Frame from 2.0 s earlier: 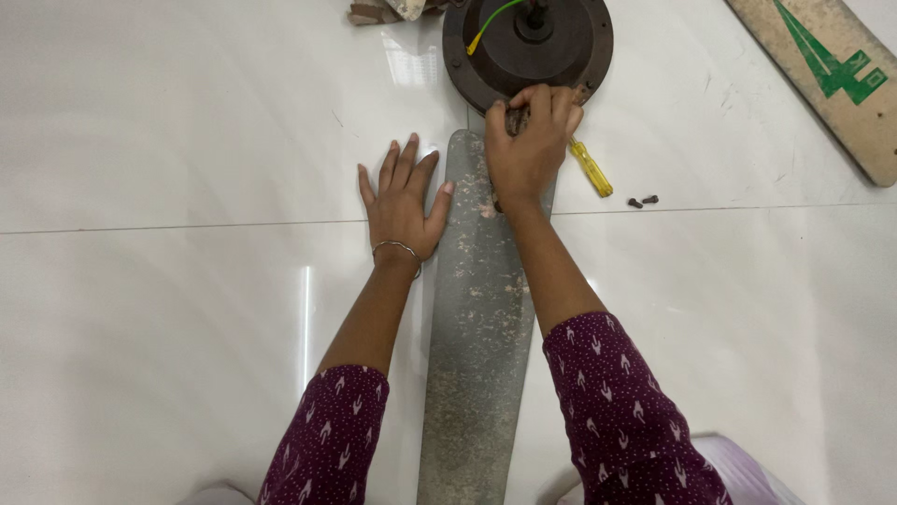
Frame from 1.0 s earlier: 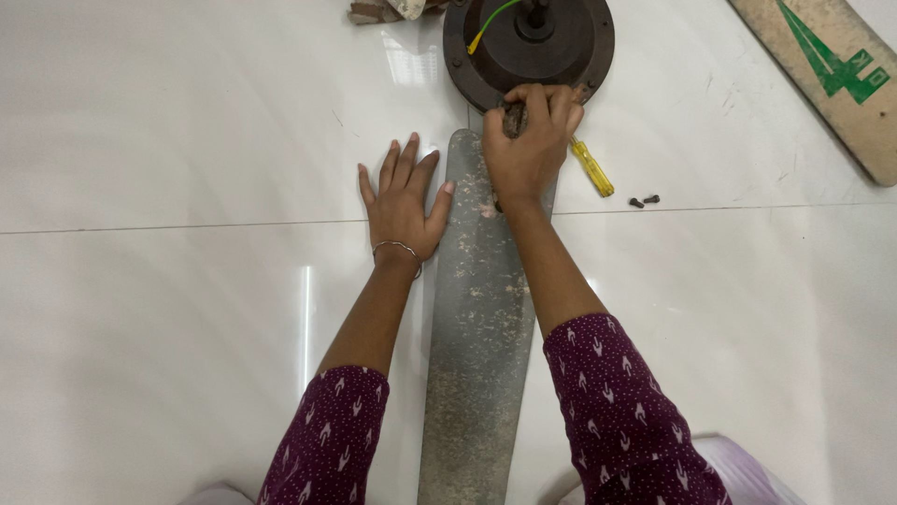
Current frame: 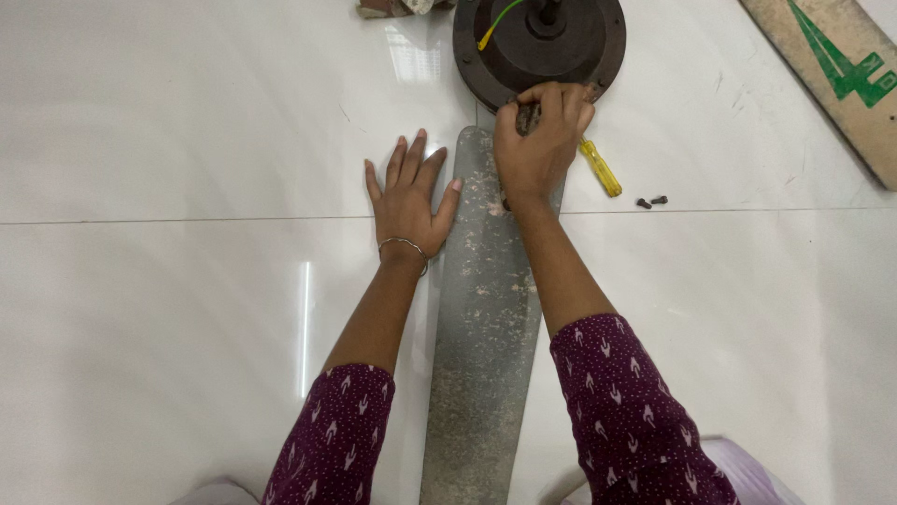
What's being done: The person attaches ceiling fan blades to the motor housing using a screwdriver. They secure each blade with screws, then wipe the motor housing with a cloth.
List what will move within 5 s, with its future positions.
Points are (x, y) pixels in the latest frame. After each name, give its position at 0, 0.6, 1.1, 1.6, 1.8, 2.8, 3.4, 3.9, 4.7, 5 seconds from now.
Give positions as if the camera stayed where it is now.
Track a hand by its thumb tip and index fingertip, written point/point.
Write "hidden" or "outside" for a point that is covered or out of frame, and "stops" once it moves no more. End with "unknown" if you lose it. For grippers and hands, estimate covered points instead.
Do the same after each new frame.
right hand: (515, 109)/(524, 106) (506, 100)/(529, 115) (509, 89)/(527, 106) (514, 102)/(528, 110) (509, 92)/(526, 113) (513, 92)/(526, 111) (515, 100)/(534, 108) (545, 108)/(548, 99) (536, 100)/(545, 99) (538, 91)/(542, 110)

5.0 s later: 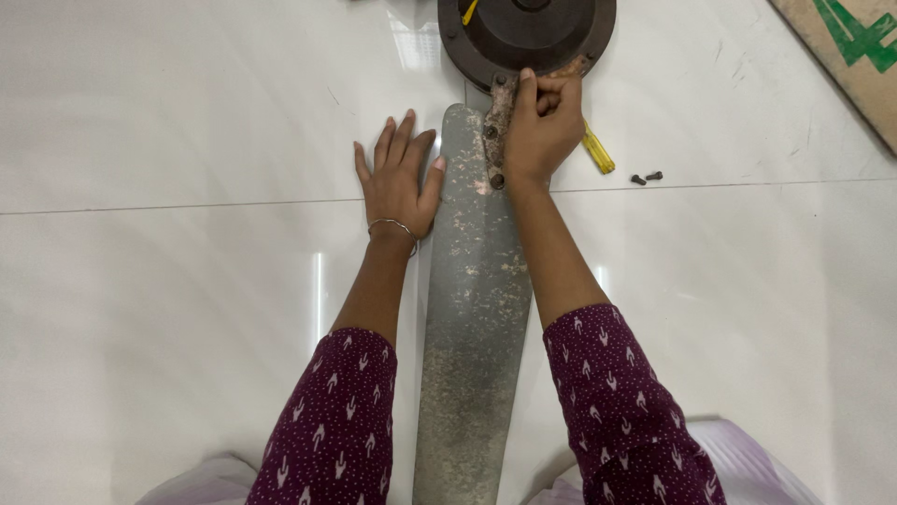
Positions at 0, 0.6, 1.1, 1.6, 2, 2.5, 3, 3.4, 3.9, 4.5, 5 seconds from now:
yellow-handled screwdriver: (597, 150) (597, 150) (597, 150) (597, 150) (597, 150) (600, 131) (576, 108) (550, 79) (535, 52) (506, 35) (519, 28)
right hand: (526, 74)/(532, 93) (523, 81)/(535, 86) (526, 82)/(535, 89) (527, 69)/(535, 91) (553, 90)/(560, 88) (599, 133)/(609, 123) (584, 114)/(595, 102) (570, 93)/(575, 68) (561, 66)/(546, 46) (532, 56)/(541, 32) (526, 46)/(558, 13)

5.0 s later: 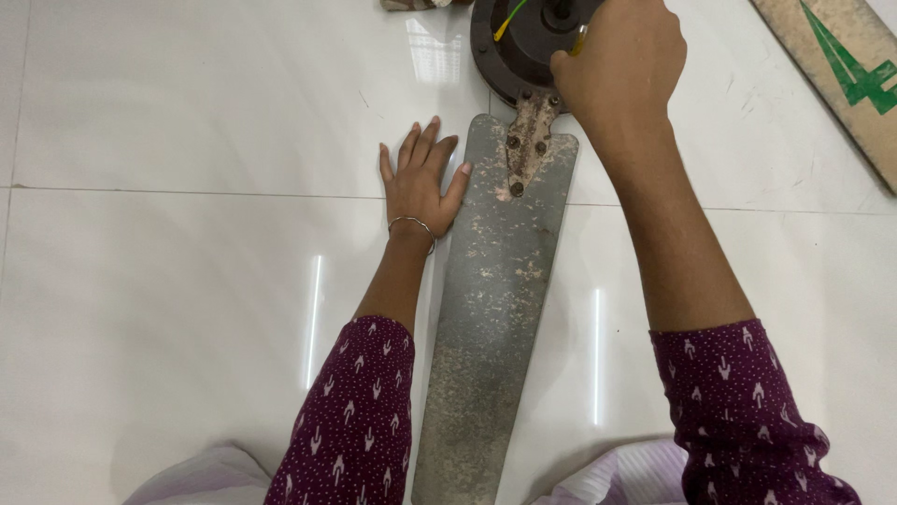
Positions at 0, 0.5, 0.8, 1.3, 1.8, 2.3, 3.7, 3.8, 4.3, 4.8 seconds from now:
yellow-handled screwdriver: (576, 46) (583, 57) (591, 72) (568, 71) (566, 75) (566, 50) hidden hidden hidden hidden
small dark screw: (554, 101) (549, 107) (546, 119) (543, 115) (547, 117) (551, 105) hidden hidden hidden hidden
left hand: (467, 166)/(455, 142) (463, 169)/(456, 125) (490, 189)/(482, 145) (540, 223)/(539, 176) (540, 224)/(542, 176) (537, 213)/(516, 155) (535, 207)/(515, 148) stops
right hand: (564, 62)/(597, 34) (567, 57)/(584, 45) (575, 87)/(602, 58) (577, 87)/(580, 72) (588, 94)/(570, 72) (574, 82)/(564, 54) (567, 81)/(574, 77) (566, 79)/(574, 72) (560, 67)/(582, 69) (556, 74)/(563, 55)

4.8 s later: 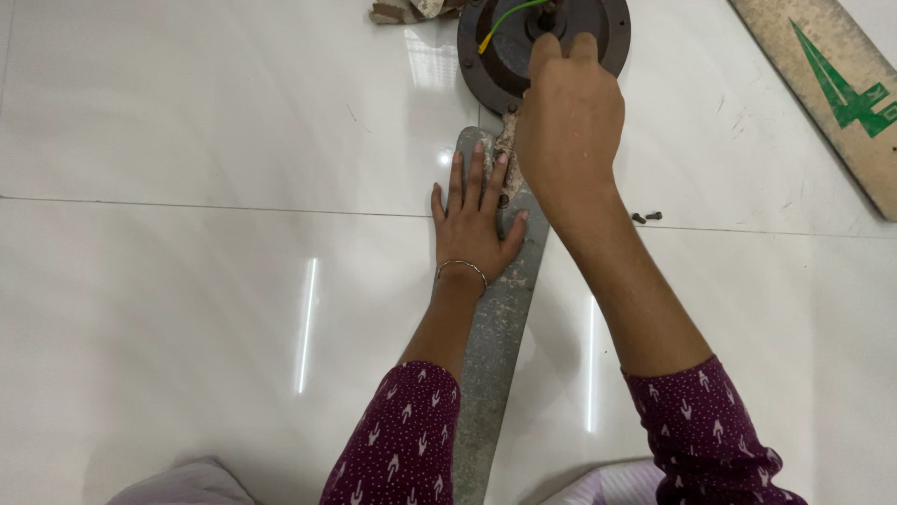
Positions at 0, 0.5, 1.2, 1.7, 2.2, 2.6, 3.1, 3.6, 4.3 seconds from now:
yellow-handled screwdriver: hidden (551, 93) (538, 98) (552, 91) (553, 96) (556, 99) (573, 82) (550, 87) (536, 90)
right hand: (542, 90)/(549, 72) (530, 97)/(559, 93) (562, 85)/(529, 82) (581, 88)/(543, 84) (568, 95)/(546, 88) (571, 96)/(550, 93) (556, 82)/(566, 73) (532, 69)/(542, 49) (543, 76)/(538, 74)

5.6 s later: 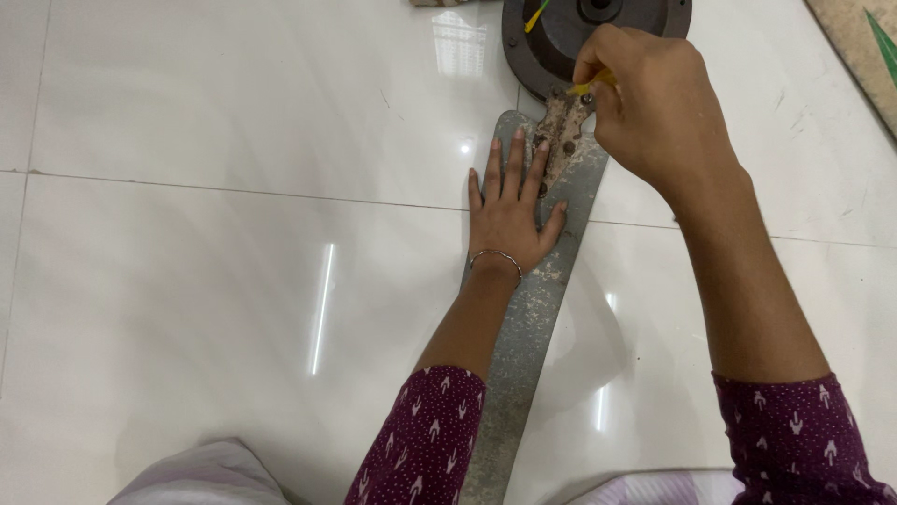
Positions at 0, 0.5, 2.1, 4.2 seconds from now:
right hand: (604, 83)/(594, 78) (612, 80)/(599, 76) (613, 72)/(593, 55) unknown

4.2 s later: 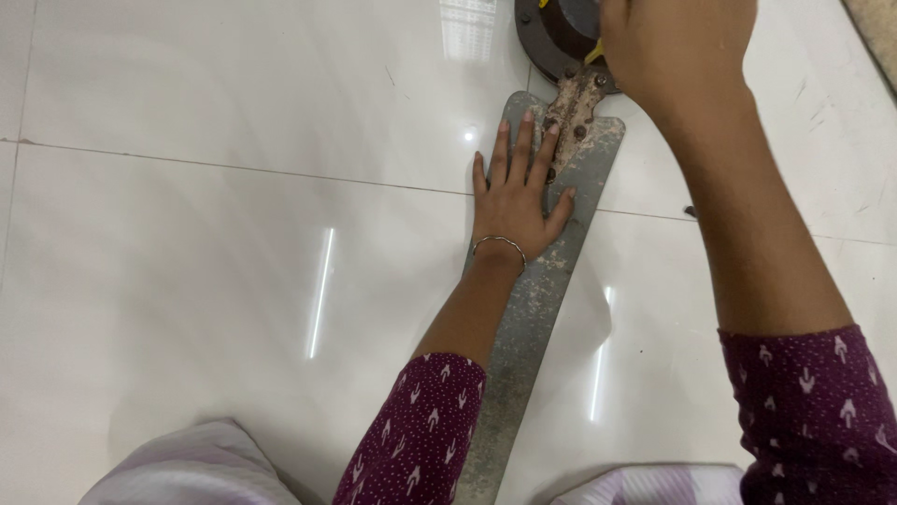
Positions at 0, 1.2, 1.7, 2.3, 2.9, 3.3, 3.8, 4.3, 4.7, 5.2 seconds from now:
yellow-handled screwdriver: hidden (602, 59) (597, 54) (597, 43) (603, 42) (598, 52) (584, 54) (592, 41) (600, 49) (613, 47)

